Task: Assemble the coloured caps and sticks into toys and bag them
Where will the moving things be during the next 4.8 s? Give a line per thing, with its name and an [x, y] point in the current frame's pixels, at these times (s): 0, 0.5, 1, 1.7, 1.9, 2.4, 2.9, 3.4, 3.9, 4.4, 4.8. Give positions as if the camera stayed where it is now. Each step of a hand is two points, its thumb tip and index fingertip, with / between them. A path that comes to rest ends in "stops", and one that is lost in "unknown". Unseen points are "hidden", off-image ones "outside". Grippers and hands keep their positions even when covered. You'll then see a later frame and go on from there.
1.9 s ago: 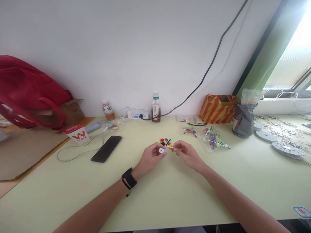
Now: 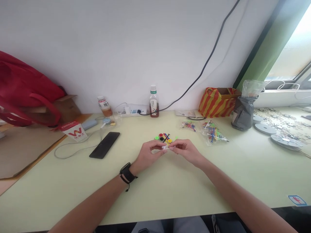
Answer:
right hand: [170, 149]/[169, 150] [171, 149]/[170, 146] [171, 149]/[171, 147] [174, 143]/[173, 136] [174, 145]/[170, 136] [174, 145]/[172, 138] [170, 150]/[171, 146] [172, 148]/[170, 142] [169, 150]/[169, 146] [173, 144]/[179, 157] [168, 151]/[167, 149]

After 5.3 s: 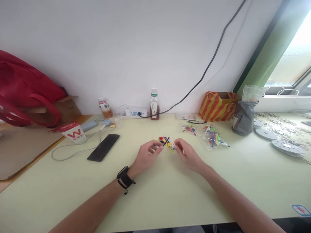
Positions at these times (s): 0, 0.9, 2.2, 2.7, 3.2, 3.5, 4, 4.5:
white round cap: [175, 146] hidden hidden hidden hidden [190, 144] stops
white plastic stick: [174, 146] hidden hidden hidden [191, 141] stops
blue round cap: [155, 148] [160, 149] [162, 148] [162, 149] [164, 148] [166, 149] [166, 152] [166, 153]
blue plastic stick: [166, 139] [166, 139] [171, 145] [174, 141] [174, 141] [166, 148] [164, 153] [164, 154]
left hand: [164, 148]/[163, 147] [160, 151]/[160, 149] [165, 151]/[164, 147] [167, 152]/[163, 148] [168, 153]/[165, 147] [169, 155]/[168, 149] [168, 156]/[169, 151] [166, 155]/[167, 154]
right hand: [176, 146]/[176, 148] [182, 146]/[177, 145] [175, 147]/[174, 150] [177, 144]/[173, 140] [174, 145]/[171, 147] [172, 153]/[168, 146] [172, 154]/[169, 150] [173, 151]/[170, 147]

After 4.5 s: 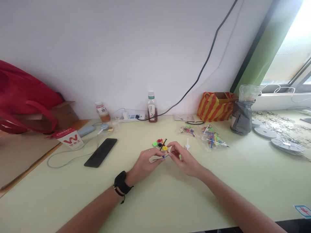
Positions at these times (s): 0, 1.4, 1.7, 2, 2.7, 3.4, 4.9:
blue plastic stick: [159, 159] [165, 159] [165, 154] stops
left hand: [164, 159]/[165, 157] [164, 157]/[164, 153] stops
right hand: [171, 154]/[167, 150] [168, 155]/[166, 153] [168, 156]/[165, 150] [168, 155]/[175, 163] [168, 156]/[176, 166] [167, 156]/[166, 147] [167, 158]/[165, 154]

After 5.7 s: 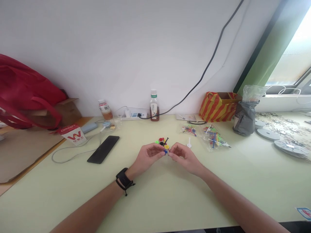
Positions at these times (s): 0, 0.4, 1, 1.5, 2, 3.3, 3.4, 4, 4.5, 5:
blue round cap: [166, 151] [166, 151] [166, 152] [165, 151] [167, 152] hidden hidden [181, 140] stops
blue plastic stick: [167, 153] [167, 154] [167, 152] [166, 155] [167, 156] [172, 140] [178, 141] stops
yellow round cap: [167, 147] [167, 147] [167, 147] [167, 147] [167, 147] [165, 156] [165, 156] [158, 150] stops
yellow plastic stick: hidden hidden hidden hidden hidden hidden hidden [165, 158] [166, 165] [169, 148]
red plastic stick: hidden hidden hidden hidden hidden [168, 154] [167, 154] [166, 156] [166, 156] [165, 147]
black plastic stick: [166, 141] [166, 141] [166, 141] [166, 141] [166, 141] [166, 141] [166, 142] [164, 149] [165, 149] [168, 148]
left hand: [165, 154]/[165, 150] [165, 154]/[165, 150] [165, 154]/[165, 150] [165, 154]/[165, 150] [166, 156]/[166, 152] [167, 159]/[172, 154] [166, 158]/[172, 154] [163, 150]/[161, 150] [163, 155]/[166, 151] [164, 153]/[166, 148]
right hand: [170, 154]/[172, 156] [169, 155]/[168, 145] [169, 154]/[169, 150] [171, 152]/[172, 161] [168, 154]/[167, 156] [174, 150]/[172, 150] [173, 153]/[168, 152] [170, 156]/[164, 156] [169, 158]/[166, 161] [171, 148]/[170, 150]

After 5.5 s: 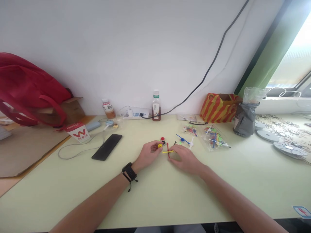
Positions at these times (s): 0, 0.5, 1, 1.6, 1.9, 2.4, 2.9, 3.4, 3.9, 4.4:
yellow round cap: [160, 146] [159, 146] [158, 146] [161, 145] [164, 148] [166, 149] [167, 153] [167, 150] [168, 153] [169, 153]
yellow plastic stick: [168, 152] [171, 152] [173, 150] [173, 143] [163, 147] [164, 147] [168, 152] [168, 151] [168, 154] [168, 158]
left hand: [164, 148]/[165, 145] [163, 148]/[164, 146] [161, 148]/[163, 145] [164, 148]/[165, 143] [169, 154]/[170, 146] [169, 153]/[170, 148] [167, 156]/[170, 153] [168, 154]/[169, 148] [169, 157]/[169, 154] [171, 157]/[170, 151]
right hand: [170, 159]/[169, 154] [174, 153]/[171, 153] [177, 152]/[174, 151] [178, 144]/[177, 147] [172, 148]/[169, 147] [167, 153]/[168, 153] [172, 149]/[171, 153] [174, 145]/[173, 146] [174, 146]/[172, 147] [176, 144]/[173, 142]

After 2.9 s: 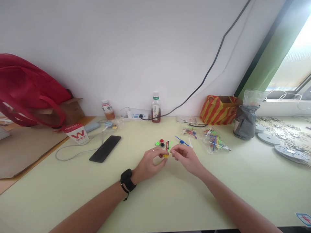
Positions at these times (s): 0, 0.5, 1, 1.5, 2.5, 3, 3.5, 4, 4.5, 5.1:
left hand: [166, 159]/[170, 156] [167, 157]/[168, 150] [168, 159]/[168, 157] [170, 160]/[169, 153] [168, 158]/[167, 152] [166, 155]/[166, 151] [166, 154]/[166, 150] [166, 154]/[166, 151] [167, 157]/[167, 153] [167, 156]/[167, 154]
right hand: [171, 152]/[170, 155] [173, 147]/[173, 148] [173, 148]/[171, 149] [175, 147]/[172, 144] [169, 156]/[169, 155] [174, 157]/[173, 157] [173, 157]/[170, 141] [172, 157]/[175, 165] [170, 158]/[168, 156] [174, 155]/[176, 163]

